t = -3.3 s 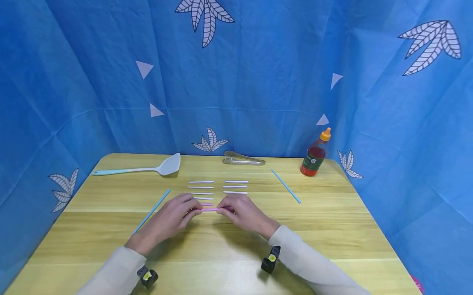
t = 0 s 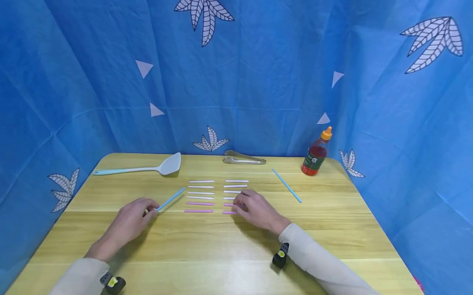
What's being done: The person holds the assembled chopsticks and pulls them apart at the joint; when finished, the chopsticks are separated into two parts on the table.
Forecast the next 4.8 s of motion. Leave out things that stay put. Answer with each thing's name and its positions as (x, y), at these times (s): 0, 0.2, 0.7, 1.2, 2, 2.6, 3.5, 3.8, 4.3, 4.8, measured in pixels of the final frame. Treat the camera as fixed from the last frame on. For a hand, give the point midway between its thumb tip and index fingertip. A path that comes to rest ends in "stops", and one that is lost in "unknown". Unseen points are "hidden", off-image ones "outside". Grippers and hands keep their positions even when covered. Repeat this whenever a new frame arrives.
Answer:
blue chopstick tip half: (156, 211) (172, 212) (196, 217) (203, 216) (185, 216) (201, 217) stops
blue chopstick handle half: (175, 196) (192, 200) (215, 216) (218, 215) (240, 216) (231, 219) stops
blue chopstick tip half: (279, 177) (279, 177) (279, 177) (279, 177) (279, 177) (279, 177) (279, 177) (279, 177) (275, 175) (244, 180)
blue chopstick handle half: (294, 194) (294, 194) (294, 194) (294, 194) (294, 194) (294, 194) hidden hidden (289, 188) (261, 189)
left hand: (162, 209) (176, 210) (200, 215) (205, 215) (186, 215) (202, 216) stops
right hand: (235, 206) (231, 199) (217, 211) (223, 215) (243, 217) (233, 219) (274, 183) (290, 184) (292, 188) (265, 190)

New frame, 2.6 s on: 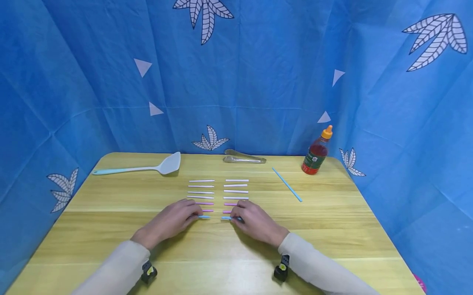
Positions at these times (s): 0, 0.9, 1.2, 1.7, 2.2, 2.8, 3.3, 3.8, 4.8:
blue chopstick tip half: (279, 176) (279, 176) (279, 176) (275, 175) (244, 180) (217, 216) (214, 221) (175, 211) hidden
blue chopstick handle half: (295, 193) hidden hidden (290, 188) (261, 188) (229, 214) (229, 219) (265, 204) hidden
right hand: (233, 219) (274, 182) (290, 184) (292, 187) (265, 190) (234, 214) (233, 218) (267, 205) unknown

